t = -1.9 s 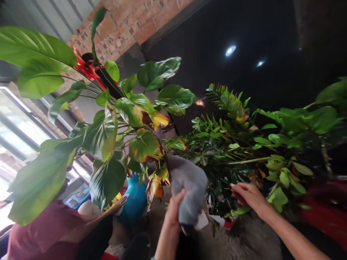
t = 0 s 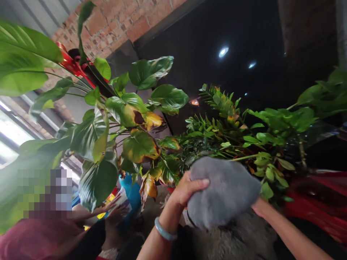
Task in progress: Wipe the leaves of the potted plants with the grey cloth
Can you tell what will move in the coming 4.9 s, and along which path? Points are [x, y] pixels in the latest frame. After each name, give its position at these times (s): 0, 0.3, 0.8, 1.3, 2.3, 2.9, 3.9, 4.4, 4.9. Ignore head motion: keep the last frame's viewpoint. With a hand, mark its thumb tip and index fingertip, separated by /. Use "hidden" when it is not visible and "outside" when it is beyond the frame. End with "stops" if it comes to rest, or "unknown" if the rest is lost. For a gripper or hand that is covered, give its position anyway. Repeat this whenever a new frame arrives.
grey cloth: [222, 191] [222, 189] [212, 177] [183, 167] [171, 178] [174, 171] [214, 176] [225, 217] [219, 218]
left hand: [209, 183]/[210, 174] [215, 188]/[214, 181] [208, 180]/[206, 174] [182, 175]/[179, 171] [168, 177]/[166, 173] [174, 174]/[172, 171] [206, 171]/[205, 163] [217, 204]/[216, 196] [213, 212]/[212, 203]
right hand: [225, 188]/[230, 194] [224, 189]/[229, 195] [224, 187]/[229, 194] [222, 187]/[225, 192] [222, 186]/[227, 192] [224, 184]/[225, 188] [227, 188]/[233, 192] [227, 188]/[232, 193] unknown

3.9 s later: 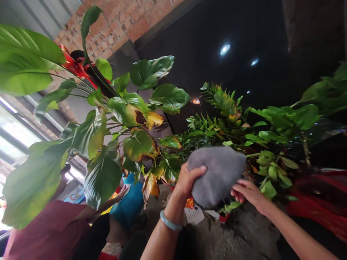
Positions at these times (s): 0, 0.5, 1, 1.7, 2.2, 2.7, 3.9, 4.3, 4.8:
grey cloth: [215, 175] [227, 215] [221, 216] [177, 180] [187, 209] [213, 231] [220, 194] [224, 189] [207, 179]
left hand: [208, 169]/[207, 162] [219, 202]/[218, 194] [214, 210]/[213, 202] [170, 179]/[170, 173] [180, 201]/[182, 192] [205, 227]/[205, 215] [215, 183]/[213, 178] [219, 184]/[217, 180] [204, 185]/[202, 179]

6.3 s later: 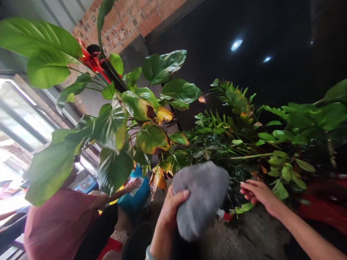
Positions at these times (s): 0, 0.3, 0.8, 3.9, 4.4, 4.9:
grey cloth: [200, 197] [212, 205] [232, 216] [192, 178] [193, 170] [199, 174]
left hand: [189, 190]/[191, 182] [205, 197]/[202, 195] [225, 212]/[220, 211] [189, 176]/[196, 175] unknown
right hand: [237, 184]/[243, 190] [238, 183]/[245, 189] [248, 226]/[238, 215] [192, 187]/[198, 191] [196, 186]/[201, 181] [199, 188]/[204, 179]

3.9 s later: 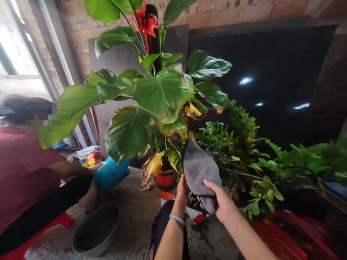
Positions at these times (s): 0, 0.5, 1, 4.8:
grey cloth: [201, 173] [204, 166] [211, 171] [205, 196]
right hand: [200, 181]/[203, 186] [205, 180]/[207, 179] [211, 183]/[212, 177] [209, 201]/[208, 199]

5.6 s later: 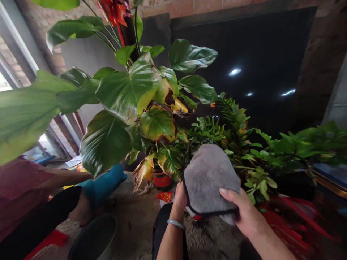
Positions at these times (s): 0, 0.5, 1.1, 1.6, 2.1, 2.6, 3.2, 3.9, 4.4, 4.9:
grey cloth: [211, 181] [209, 199] [217, 195] [220, 218] [218, 217] [230, 209] [247, 185] [261, 159] [239, 171] [217, 195]
right hand: [219, 188]/[217, 184] [213, 214]/[215, 206] [220, 204]/[227, 198] [224, 217]/[224, 219] [222, 227]/[218, 219] [234, 199]/[235, 202] [247, 189]/[250, 185] [249, 167]/[258, 165] [231, 184]/[241, 176] [219, 210]/[222, 194]

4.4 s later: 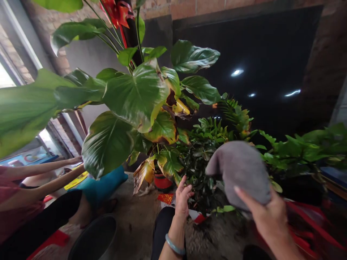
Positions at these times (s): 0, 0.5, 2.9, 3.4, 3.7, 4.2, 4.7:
grey cloth: [242, 174] [219, 200] [197, 169] [196, 173] [220, 201] [235, 212] [233, 193]
left hand: [191, 185]/[186, 175] [190, 184]/[187, 177] [182, 187]/[180, 184] [196, 191]/[193, 185] [198, 189]/[195, 185] [193, 184]/[192, 181] [195, 186]/[192, 181]
right hand: [234, 188]/[244, 179] [221, 215]/[224, 198] [196, 190]/[198, 177] [203, 194]/[201, 173] [224, 210]/[222, 197] [238, 215]/[234, 205] [230, 193]/[231, 189]

